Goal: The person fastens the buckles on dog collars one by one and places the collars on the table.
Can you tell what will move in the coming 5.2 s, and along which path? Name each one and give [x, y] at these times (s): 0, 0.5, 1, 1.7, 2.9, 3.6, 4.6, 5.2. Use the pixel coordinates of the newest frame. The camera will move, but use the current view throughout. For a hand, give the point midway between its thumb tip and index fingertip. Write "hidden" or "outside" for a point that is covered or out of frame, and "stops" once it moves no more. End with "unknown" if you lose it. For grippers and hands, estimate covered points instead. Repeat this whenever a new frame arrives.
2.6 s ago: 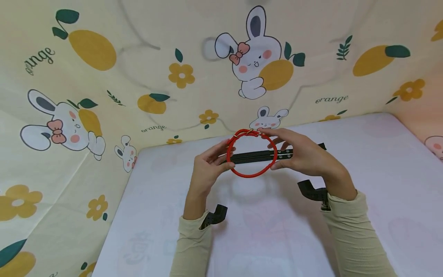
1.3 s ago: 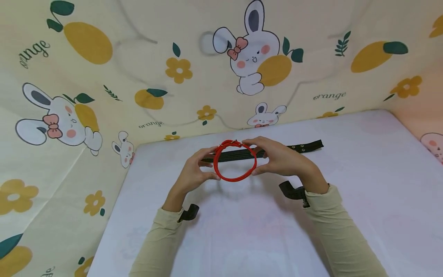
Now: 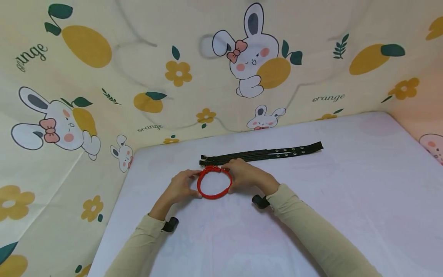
left hand: [207, 183] [205, 177] [203, 159] [202, 160] [206, 163] [205, 163] [204, 164] [204, 161]
right hand: [228, 180] [238, 175] [277, 154] [315, 145] [319, 148] [308, 148] [303, 149] [302, 145]

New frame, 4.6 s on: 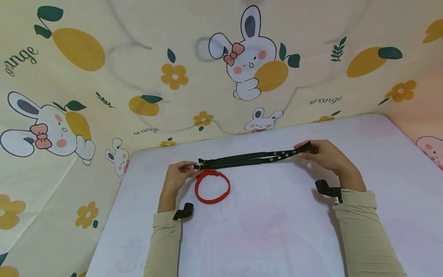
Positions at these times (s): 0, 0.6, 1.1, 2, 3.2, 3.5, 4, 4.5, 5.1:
black dog collar with eyelets: [253, 162] [253, 164] [253, 163] [256, 168] [256, 170] [256, 171] [259, 171] [252, 167] [254, 167]
left hand: [202, 167] [202, 164] [203, 157] [232, 155] [246, 160] [247, 159] [250, 161] [237, 153] [239, 154]
right hand: [301, 152] [300, 148] [299, 144] [280, 147] [260, 163] [259, 163] [258, 163] [264, 159] [267, 157]

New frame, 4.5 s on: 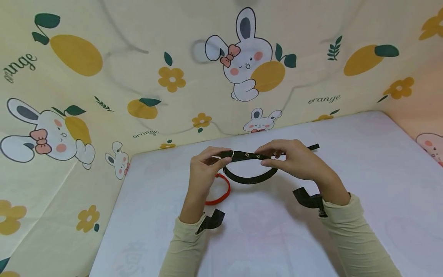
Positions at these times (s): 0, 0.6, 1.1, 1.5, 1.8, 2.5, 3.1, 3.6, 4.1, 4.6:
left hand: [235, 154] [237, 155] [245, 160] [248, 162] [250, 163] [246, 162] [243, 158] stops
right hand: [263, 160] [265, 157] [262, 161] [261, 162] [259, 162] [259, 160] [258, 159] [255, 156] stops

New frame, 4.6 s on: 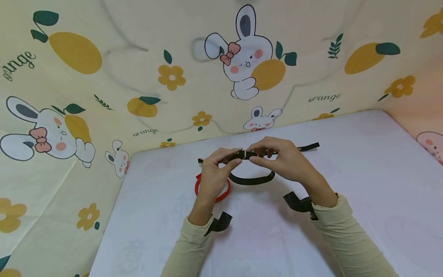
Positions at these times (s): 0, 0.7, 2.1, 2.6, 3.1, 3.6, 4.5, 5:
left hand: [245, 155] [244, 155] [234, 157] [234, 157] [234, 155] [242, 160] [235, 157] [231, 150]

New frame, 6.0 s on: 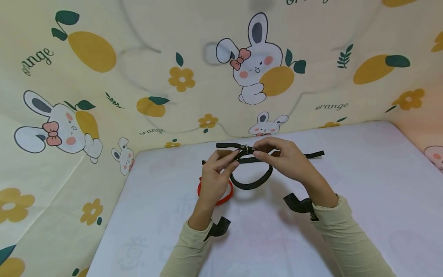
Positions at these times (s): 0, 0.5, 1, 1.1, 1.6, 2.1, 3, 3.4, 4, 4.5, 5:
black dog collar with eyelets: [251, 167] [251, 168] [250, 167] [249, 167] [248, 164] [247, 162] [245, 163] [244, 166] [242, 169] stops
left hand: [244, 157] [243, 157] [243, 157] [242, 157] [239, 154] [234, 153] [237, 155] [244, 160] stops
right hand: [257, 152] [254, 151] [254, 152] [254, 153] [257, 151] [259, 150] [257, 152] [247, 155] [249, 157] stops

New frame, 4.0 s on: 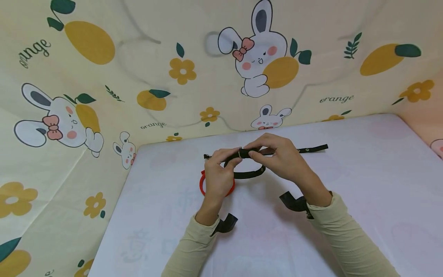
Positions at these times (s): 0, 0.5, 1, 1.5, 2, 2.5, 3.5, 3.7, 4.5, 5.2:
black dog collar with eyelets: [245, 163] [244, 163] [243, 161] [248, 160] [251, 157] [249, 157] [248, 151] [249, 152] [248, 155] [250, 165]
left hand: [245, 153] [246, 153] [246, 152] [238, 147] [234, 147] [231, 146] [230, 143] [231, 144] [231, 150] [235, 165]
right hand: [252, 151] [254, 154] [251, 153] [255, 152] [257, 148] [259, 147] [267, 148] [265, 147] [266, 151] [266, 163]

